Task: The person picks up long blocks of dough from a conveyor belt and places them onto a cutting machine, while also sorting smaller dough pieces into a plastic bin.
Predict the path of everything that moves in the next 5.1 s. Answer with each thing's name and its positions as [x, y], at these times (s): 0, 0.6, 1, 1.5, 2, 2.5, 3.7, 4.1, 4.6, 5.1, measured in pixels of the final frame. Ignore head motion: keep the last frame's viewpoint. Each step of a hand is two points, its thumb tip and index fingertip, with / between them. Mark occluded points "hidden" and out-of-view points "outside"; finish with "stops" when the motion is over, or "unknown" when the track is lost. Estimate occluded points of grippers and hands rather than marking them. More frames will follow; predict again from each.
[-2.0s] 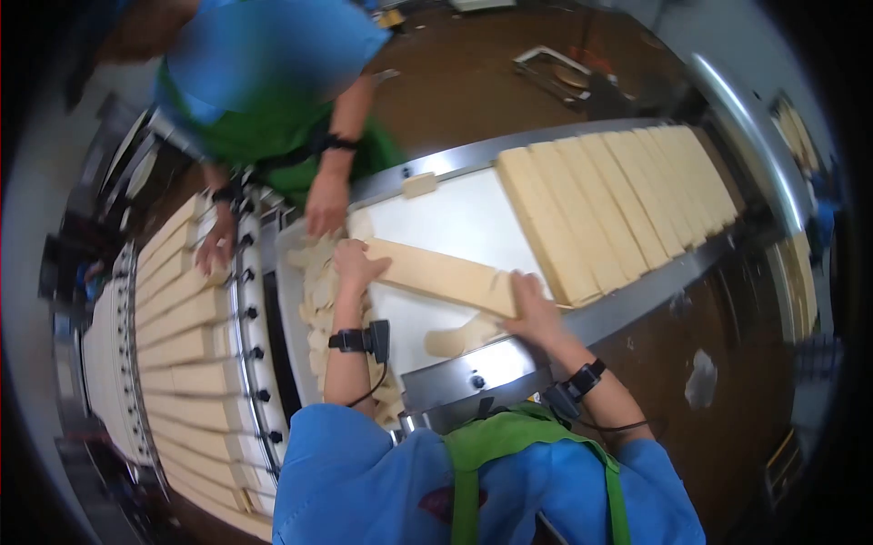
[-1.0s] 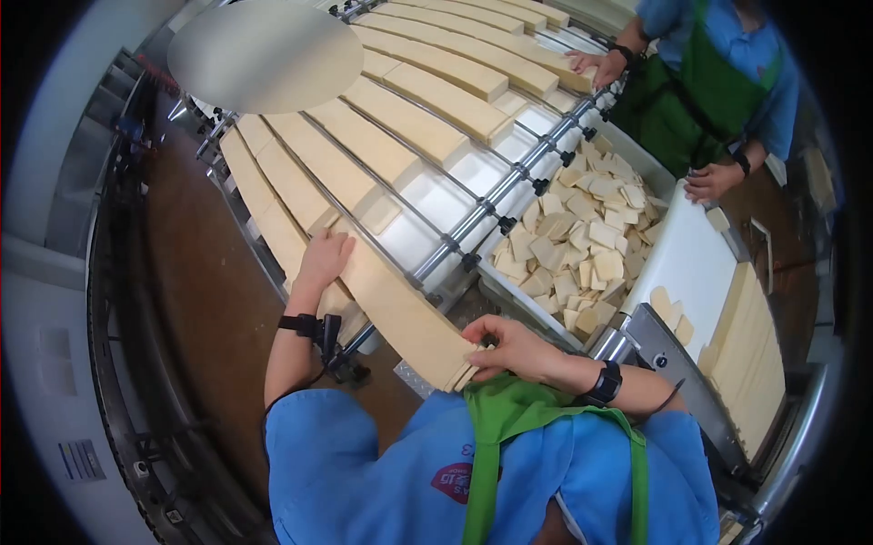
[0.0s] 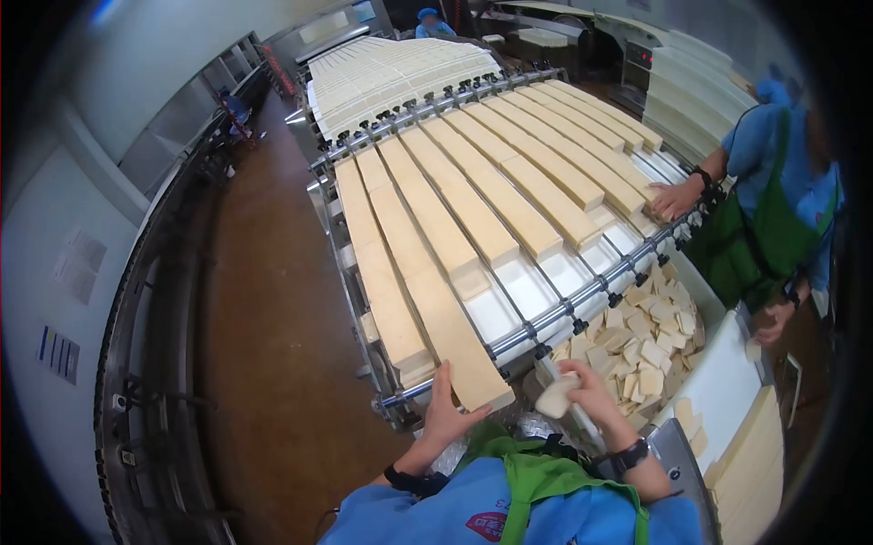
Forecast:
long dough block: [452, 335] [455, 331] [456, 335] [456, 331] [457, 331] [458, 329] [457, 321] stops
small dough offcut: [555, 398] [651, 383] [651, 383] [651, 383] [651, 383] [651, 383] [651, 383] [651, 383] [651, 383] hidden
left hand: [488, 408]/[443, 363] [482, 405]/[449, 361] [483, 402]/[448, 360] [481, 398]/[451, 358] [482, 396]/[452, 356] [482, 393]/[451, 353] [477, 387]/[449, 349] [475, 386]/[449, 348] [473, 383]/[446, 343] [468, 379]/[444, 341]
right hand: [567, 397]/[560, 365] [641, 420]/[642, 411] stops

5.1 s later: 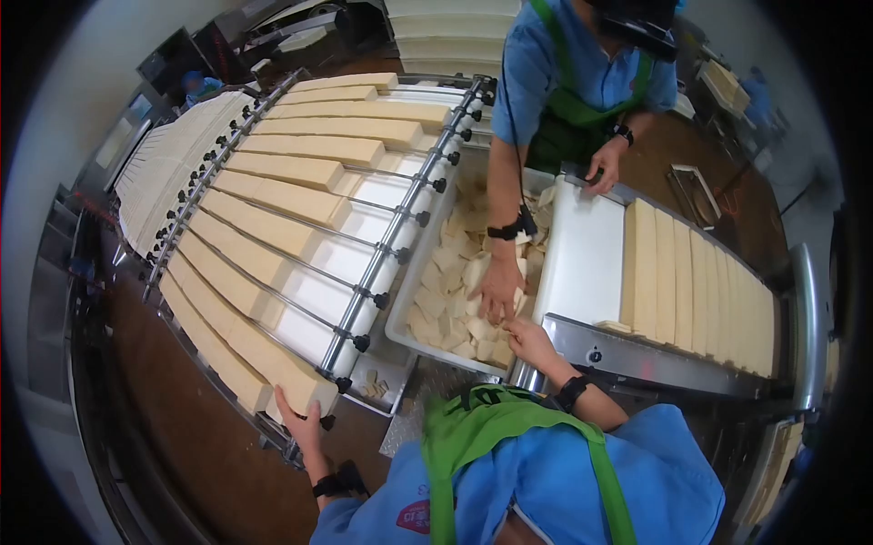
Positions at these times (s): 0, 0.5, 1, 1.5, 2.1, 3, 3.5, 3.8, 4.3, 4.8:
left hand: [315, 405]/[277, 387] [314, 402]/[276, 385] [311, 402]/[276, 384] [310, 400]/[276, 384] [308, 396]/[275, 384] [305, 394]/[274, 383] stops

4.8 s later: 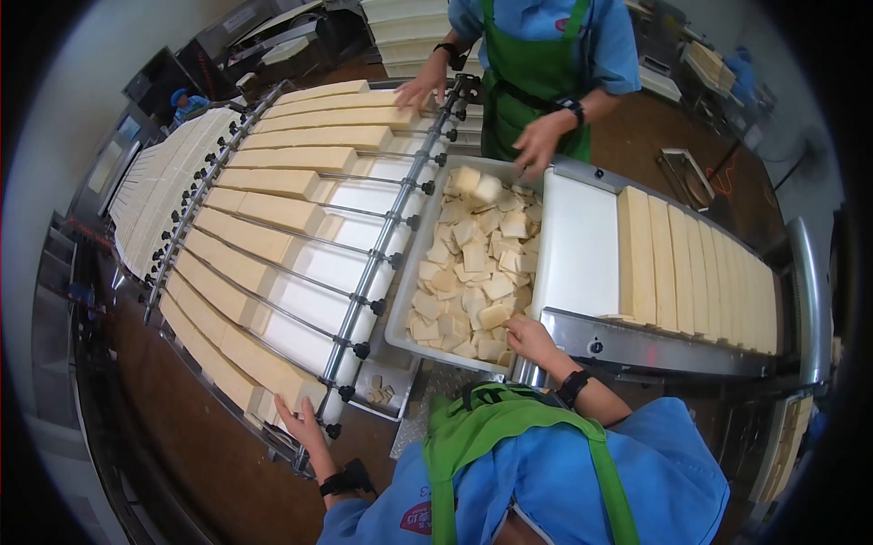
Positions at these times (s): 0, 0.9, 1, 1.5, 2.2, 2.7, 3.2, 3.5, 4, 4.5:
long dough block: [269, 364] [260, 363] [262, 360] [253, 352] [245, 345] stops
long dough block: [662, 262] [662, 262] [662, 262] [662, 262] [662, 263] [657, 257] [631, 260] [585, 250] [342, 339] [292, 338]
small dough offcut: hidden hidden hidden hidden hidden hidden hidden hidden [413, 341] [330, 374]
left hand: [304, 399]/[279, 393] [321, 388]/[310, 378] [320, 388]/[305, 376] [316, 383]/[290, 366] [421, 320]/[417, 295] [641, 222]/[648, 207] [619, 210]/[612, 196] [553, 221]/[538, 210] [255, 292]/[268, 294] [249, 305]/[240, 302]
right hand: [511, 334]/[506, 327] [511, 333]/[508, 326] [510, 333]/[508, 327] [518, 332]/[513, 323] [645, 319]/[675, 324] [644, 316]/[665, 315] [635, 316]/[654, 307] [623, 300]/[639, 267] [400, 355]/[399, 331] [333, 360]/[320, 339]

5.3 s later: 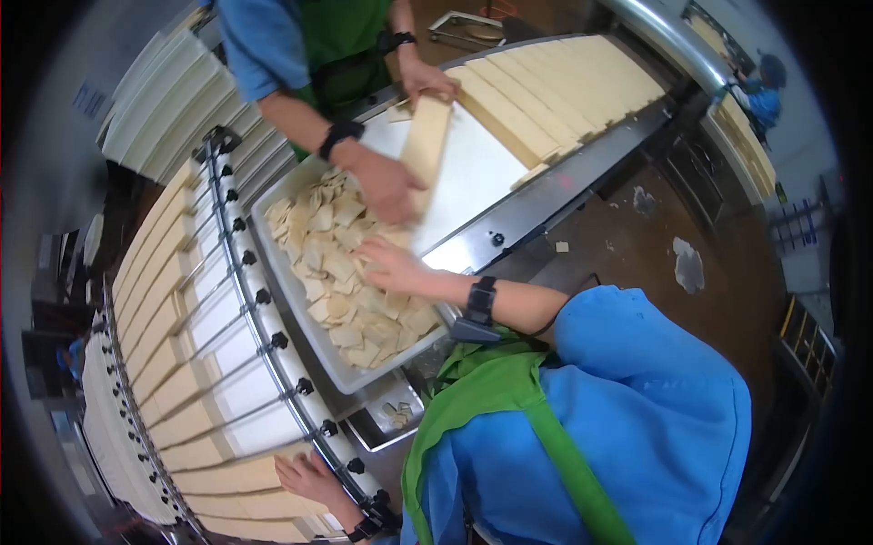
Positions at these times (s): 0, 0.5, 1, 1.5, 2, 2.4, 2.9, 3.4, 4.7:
long dough block: [502, 113] [502, 113] [486, 115] [475, 133] [397, 211] [284, 415] [242, 442] stops
long dough block: [536, 94] [536, 94] [536, 94] [536, 94] [536, 94] hidden hidden hidden [504, 111]
left hand: [310, 452]/[299, 458] [311, 417]/[301, 410] [457, 109]/[445, 93] [438, 98]/[424, 92] [336, 228]/[323, 238] [224, 432]/[231, 428] [241, 442]/[221, 441] [306, 359]/[290, 342] [465, 86]/[453, 79]
right hand: [373, 271]/[358, 251] [549, 162]/[553, 149] [521, 158]/[534, 143] [520, 162]/[527, 142] [459, 193]/[439, 153] [328, 420]/[279, 375] [290, 456]/[261, 429] [435, 238]/[428, 225] [536, 150]/[546, 135]

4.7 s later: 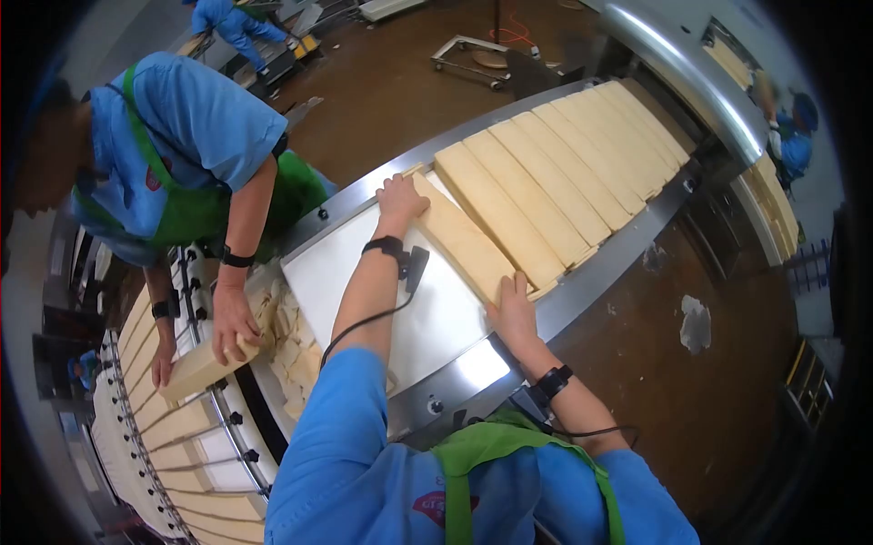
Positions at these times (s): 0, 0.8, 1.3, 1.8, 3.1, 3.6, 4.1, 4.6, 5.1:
long dough block: [464, 238] [256, 450] [218, 477] [214, 478] [214, 478] [214, 478] [214, 478] hidden hidden
long dough block: [499, 214] [499, 214] [499, 214] [499, 214] [393, 296] [257, 415] [221, 436] [215, 441] [199, 461]
left hand: [420, 203]/[409, 188] [202, 466]/[208, 460] [209, 470]/[193, 470] [247, 445]/[233, 433] [336, 287]/[316, 275] [204, 431]/[206, 427] [193, 441]/[194, 443] [205, 455]/[197, 449] [261, 442]/[253, 430]
right hand: [491, 304]/[506, 284] [289, 464]/[254, 434] [237, 494]/[215, 475] [355, 399]/[348, 387] [464, 331]/[463, 283] [288, 422]/[265, 384] [220, 436]/[207, 421] [235, 430]/[221, 412] [426, 377]/[427, 360]

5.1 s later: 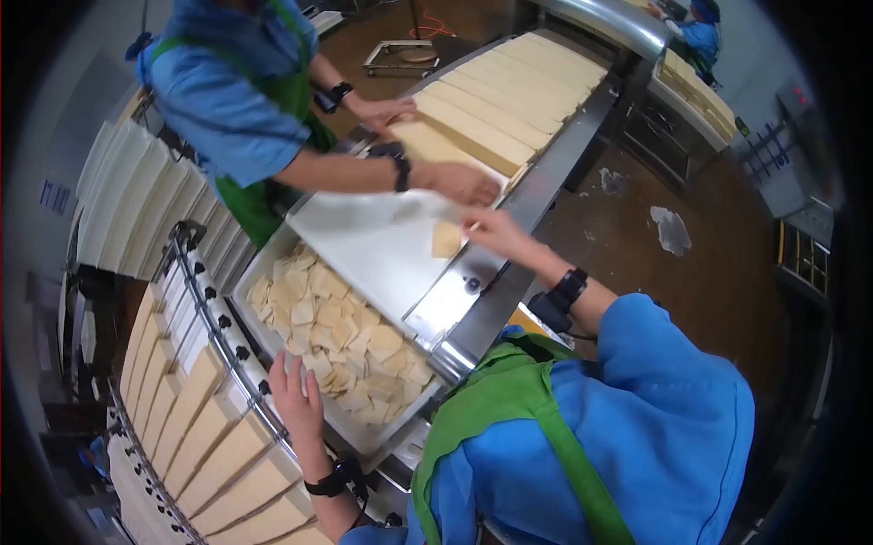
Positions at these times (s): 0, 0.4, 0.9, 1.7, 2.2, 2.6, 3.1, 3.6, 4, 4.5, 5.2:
long dough block: [473, 128] [464, 128] [468, 130] [396, 211] outside outside outside outside outside hidden hidden
small dough offcut: hidden hidden hidden hidden hidden outside outside [401, 540] [379, 359] hidden hidden
left hand: [309, 375]/[297, 360] [432, 207]/[425, 187] [419, 113]/[409, 103] [361, 241]/[336, 247] outside outside outside outside [304, 524]/[285, 519] [309, 429]/[282, 419] [299, 410]/[281, 403]
right hand: [467, 234]/[461, 223] [504, 168]/[521, 151] [503, 170]/[517, 150] [464, 199]/[444, 164] [386, 504]/[361, 495] outside outside [397, 533]/[375, 539] [396, 358]/[383, 339] [458, 287]/[451, 278] [462, 289]/[456, 283]

